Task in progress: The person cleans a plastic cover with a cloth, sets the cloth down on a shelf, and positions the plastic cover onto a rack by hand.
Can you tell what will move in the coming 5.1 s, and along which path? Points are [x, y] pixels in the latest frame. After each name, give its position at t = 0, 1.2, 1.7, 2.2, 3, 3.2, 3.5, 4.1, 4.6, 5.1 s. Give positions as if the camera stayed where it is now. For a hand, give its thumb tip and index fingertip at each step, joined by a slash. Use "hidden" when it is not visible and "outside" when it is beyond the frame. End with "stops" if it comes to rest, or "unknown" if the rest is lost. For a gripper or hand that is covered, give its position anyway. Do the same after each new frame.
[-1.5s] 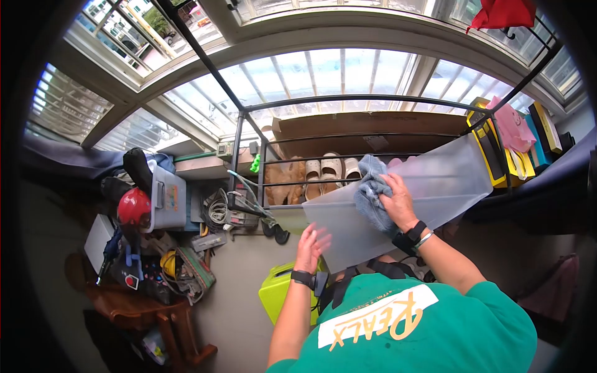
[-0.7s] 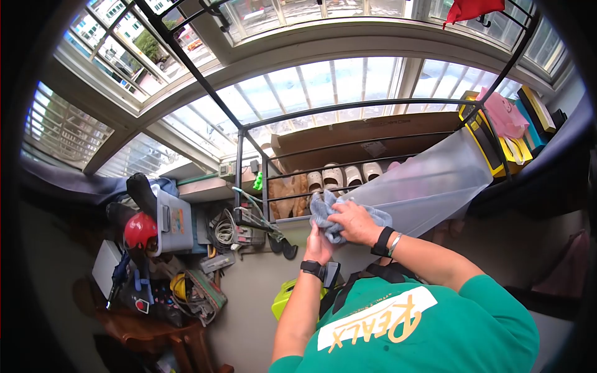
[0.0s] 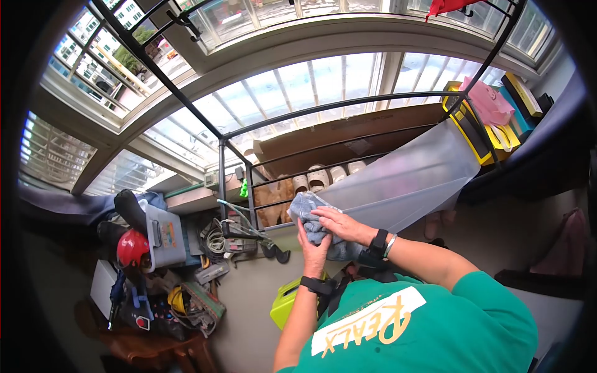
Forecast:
blue-grey cloth: [313, 220] [284, 232] [292, 227] [307, 198] [287, 306] [284, 299] [279, 275] [282, 225] [265, 298] [274, 281]
translucent plastic cover sheet: [401, 191] [385, 183] [372, 189] [364, 199] [357, 200] [358, 200] [358, 198] [360, 195] [363, 193] [375, 182]
left hand: [331, 234]/[295, 220] [277, 236]/[263, 234] [295, 233]/[279, 231] [307, 212]/[306, 199] [270, 309]/[263, 304] [270, 308]/[260, 301] [272, 287]/[256, 274] [279, 231]/[279, 219] [254, 305]/[243, 296] [260, 298]/[237, 287]
right hand: [321, 224]/[312, 213] [416, 173]/[416, 152] [371, 196]/[364, 176] [370, 197]/[362, 178] [370, 193]/[360, 175] [373, 192]/[363, 173] unknown

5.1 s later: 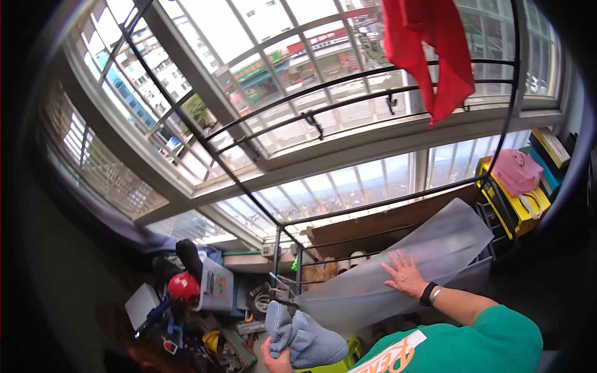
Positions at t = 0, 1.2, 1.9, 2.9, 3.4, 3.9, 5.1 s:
blue-grey cloth: [301, 338] [470, 264] [477, 281] [458, 283] [460, 278] [462, 274] [464, 264]
translucent plastic cover sheet: [399, 270] [408, 265] [405, 277] [393, 260] [395, 259] [403, 254] [407, 254]
left hand: [287, 347]/[271, 336] [337, 333]/[341, 336] [334, 324]/[328, 325] [315, 295]/[308, 295] [316, 297]/[304, 297] [316, 301]/[293, 298] [353, 301]/[347, 289]
right hand: [385, 285]/[383, 265] [477, 257]/[473, 252] [485, 277]/[483, 270] [463, 279]/[464, 272] [463, 276]/[465, 269] [467, 274]/[467, 267] [468, 264]/[467, 258]

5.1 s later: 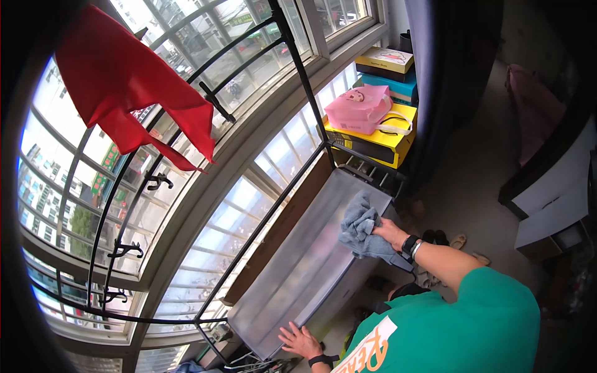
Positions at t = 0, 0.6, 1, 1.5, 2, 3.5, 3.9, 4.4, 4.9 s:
blue-grey cloth: [364, 230] [384, 225] [347, 235] [334, 259] [344, 263] [349, 257] [344, 256] [357, 252] [350, 259]
left hand: [304, 328]/[290, 324] [290, 328]/[277, 323] [278, 351]/[274, 356] [272, 351]/[274, 349] [270, 348]/[258, 353] [268, 353]/[265, 357] [270, 343]/[256, 344] [289, 311]/[269, 310] [283, 324]/[263, 328]
right hand: [367, 228]/[363, 223] [393, 225]/[387, 218] [352, 237]/[349, 227] [341, 265]/[337, 253] [351, 270]/[348, 255] [354, 262]/[351, 249] [350, 261]/[347, 249] [362, 259]/[359, 245] [356, 266]/[353, 253]

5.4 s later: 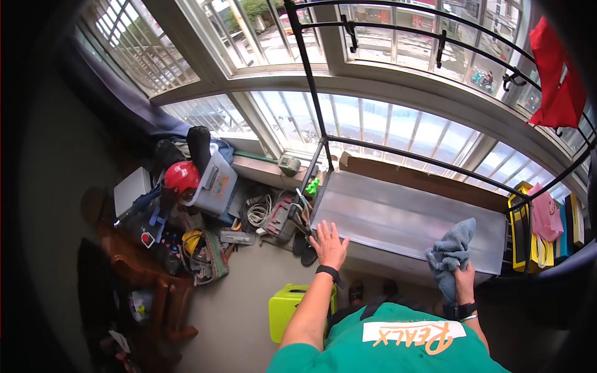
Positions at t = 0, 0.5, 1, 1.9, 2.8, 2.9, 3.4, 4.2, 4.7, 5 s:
blue-grey cloth: [451, 253] [450, 250] [428, 232] [351, 174] [374, 208] [380, 215] [403, 229] [445, 263] [460, 270] [471, 275]
left hand: [347, 239]/[331, 224] [344, 245]/[330, 227] [344, 249]/[338, 230] [345, 252]/[339, 231] [334, 264]/[324, 242] [320, 276]/[308, 256] [268, 275]/[261, 267] [256, 263]/[254, 270] [297, 286]/[295, 290] [309, 292]/[308, 285]
right hand: [451, 262]/[455, 252] [456, 253]/[455, 245] [431, 235]/[435, 225] [350, 179]/[361, 172] [382, 195]/[374, 192] [389, 202]/[381, 196] [416, 224]/[411, 217] [460, 263]/[455, 252] [470, 272]/[468, 260] [477, 280]/[477, 268]

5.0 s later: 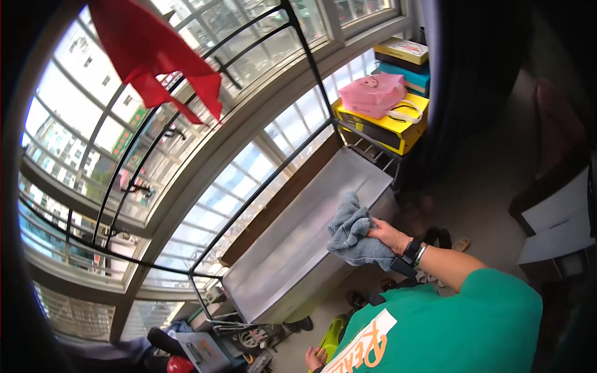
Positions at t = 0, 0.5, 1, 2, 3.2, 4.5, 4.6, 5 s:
blue-grey cloth: [354, 234] [369, 206] [360, 228] [347, 224] [232, 275] [252, 265] [281, 254] [375, 248]
left hand: [312, 350]/[308, 346] [311, 343]/[307, 338] [327, 358]/[323, 353] [297, 335]/[279, 328] [273, 310]/[256, 304] [273, 301]/[258, 294] stops
right hand: [363, 231]/[354, 222] [378, 203]/[369, 194] [369, 219]/[361, 213] [356, 217]/[349, 212] [231, 279]/[230, 265] [257, 267]/[255, 254] [288, 257]/[286, 243] [383, 252]/[382, 235]

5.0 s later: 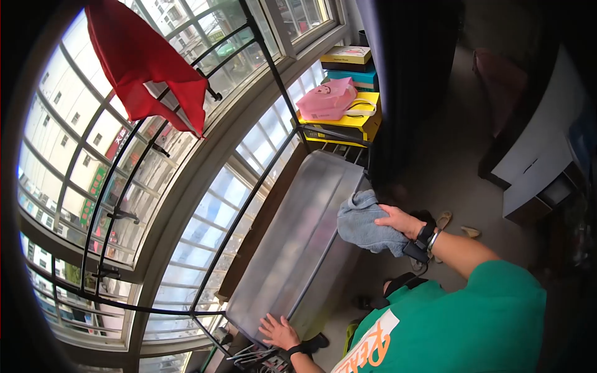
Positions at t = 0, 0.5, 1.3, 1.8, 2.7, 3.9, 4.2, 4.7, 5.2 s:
blue-grey cloth: [367, 223] [423, 212] [447, 223] [445, 236] [439, 239] [441, 235] [440, 228] [443, 226] [474, 258]
left hand: [283, 318]/[268, 315] [282, 329]/[267, 329] [267, 331]/[256, 337] [263, 327]/[261, 339] [257, 342]/[263, 342] [274, 343]/[259, 351] [307, 345]/[295, 345] [340, 344]/[335, 341] [350, 328]/[345, 324]
right hand: [376, 222]/[369, 211] [435, 210]/[429, 202] [453, 217]/[448, 220] [453, 229]/[447, 233] [445, 233]/[442, 231] [448, 232]/[446, 226] [448, 227]/[449, 219] [450, 231]/[451, 221] [478, 259]/[481, 252]

